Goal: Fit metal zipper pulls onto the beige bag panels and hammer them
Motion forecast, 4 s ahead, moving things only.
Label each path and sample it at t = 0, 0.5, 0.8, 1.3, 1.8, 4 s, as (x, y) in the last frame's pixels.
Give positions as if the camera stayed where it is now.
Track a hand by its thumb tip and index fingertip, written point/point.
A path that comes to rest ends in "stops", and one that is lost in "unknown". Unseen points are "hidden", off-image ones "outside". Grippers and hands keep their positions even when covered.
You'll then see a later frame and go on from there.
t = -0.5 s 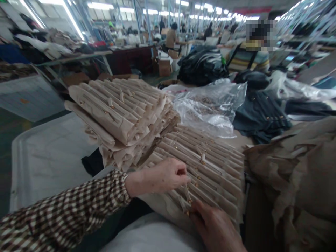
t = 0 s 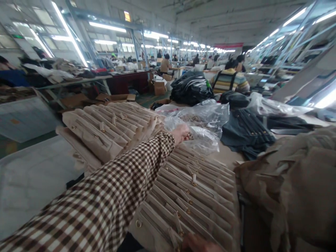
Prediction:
small mallet with yellow and black head: hidden (242, 220) (245, 222) (270, 200) (222, 189) (225, 180)
left hand: (198, 124)/(196, 123) (202, 138)/(204, 139) (206, 174)/(207, 170) (210, 184)/(205, 165) (204, 164)/(201, 155) (197, 168)/(199, 161)

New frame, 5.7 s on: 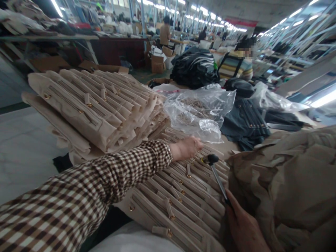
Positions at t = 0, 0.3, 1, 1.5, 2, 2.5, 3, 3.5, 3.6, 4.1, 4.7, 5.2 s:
small mallet with yellow and black head: (219, 183) (218, 186) (221, 180) (215, 175) (218, 169) (228, 172) (213, 180) (228, 185) (222, 186) (215, 180) (215, 172) (226, 187)
right hand: (227, 203)/(221, 189) (224, 208)/(218, 192) (228, 203)/(224, 188) (223, 195)/(219, 181) (224, 188)/(221, 175) (226, 192)/(223, 178) (222, 201)/(218, 185) (231, 211)/(226, 202) (227, 211)/(222, 200) (223, 201)/(220, 189) (225, 196)/(221, 182) (231, 215)/(228, 199)

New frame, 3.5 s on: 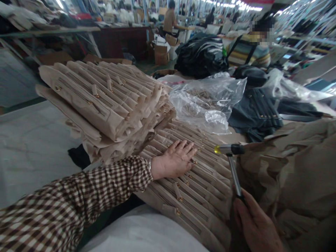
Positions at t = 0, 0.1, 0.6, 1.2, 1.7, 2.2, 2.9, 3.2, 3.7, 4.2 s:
small mallet with yellow and black head: (235, 175) (228, 175) (221, 170) (221, 163) (232, 177) (221, 172) (217, 165) (229, 176) (222, 183) (219, 193)
left hand: (192, 163)/(196, 150) (193, 162)/(196, 149) (198, 158)/(199, 145) (192, 159)/(196, 146) (193, 160)/(197, 146) (197, 158)/(198, 145) (195, 162)/(196, 147) (194, 161)/(196, 148) (193, 160)/(196, 149) (190, 190)/(192, 167)
right hand: (237, 199)/(232, 190) (233, 198)/(228, 189) (228, 189)/(226, 179) (231, 184)/(227, 172) (237, 202)/(233, 188) (227, 193)/(224, 182) (225, 183)/(221, 174) (233, 196)/(230, 185) (234, 209)/(228, 197) (227, 218)/(224, 205)

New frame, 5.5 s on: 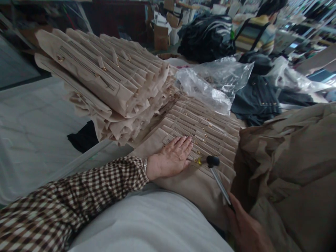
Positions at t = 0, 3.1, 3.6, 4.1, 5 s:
small mallet with yellow and black head: (220, 183) hidden hidden hidden (242, 159)
fanned stack of beige zippered panels: (194, 147) (124, 79) (111, 70) (110, 64) (110, 64)
left hand: (190, 162)/(194, 144) (80, 60)/(91, 72) unknown

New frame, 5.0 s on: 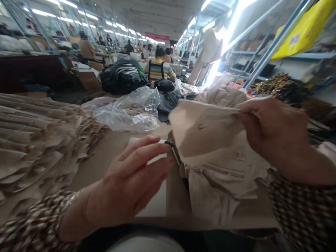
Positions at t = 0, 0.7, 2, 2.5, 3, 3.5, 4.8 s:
beige zippered bag panel: (205, 130) (133, 195) (91, 182) (91, 182) hidden hidden hidden
beige zippered bag panel: (220, 178) (220, 178) (163, 215) (131, 207) (142, 198) (131, 198) (138, 185)
beige zippered bag panel: hidden hidden hidden hidden hidden (237, 136) (245, 138)
left hand: (158, 171)/(172, 163) (131, 166)/(136, 163) (110, 232)/(136, 207) (109, 166)/(104, 173) (119, 159)/(117, 158) (103, 171)/(107, 165) (141, 181)/(144, 167)
right hand: (241, 118)/(235, 118) (151, 164)/(152, 166) (151, 202)/(152, 205) (149, 169)/(154, 175) (157, 163)/(158, 164) (157, 164)/(157, 164) (233, 141)/(231, 144)

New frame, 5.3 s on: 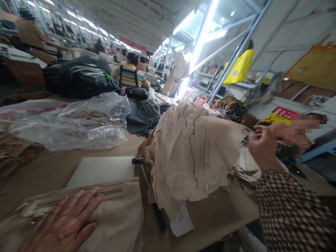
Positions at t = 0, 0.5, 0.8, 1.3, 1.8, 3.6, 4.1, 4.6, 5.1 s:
beige zippered bag panel: (218, 150) (220, 146) (229, 145) (194, 193) outside (89, 239) (89, 239) (89, 239) hidden
beige zippered bag panel: hidden hidden hidden hidden hidden (214, 144) (197, 154) (89, 219) outside
left hand: (92, 219)/(102, 199) (95, 220)/(103, 197) (95, 220)/(103, 196) outside/(140, 247) outside (73, 226)/(104, 211) (94, 217)/(111, 210) unknown
right hand: (248, 135)/(246, 130) (204, 146)/(203, 144) (231, 141)/(230, 135) (188, 200)/(179, 197) (97, 244)/(111, 247) (218, 141)/(215, 142) unknown

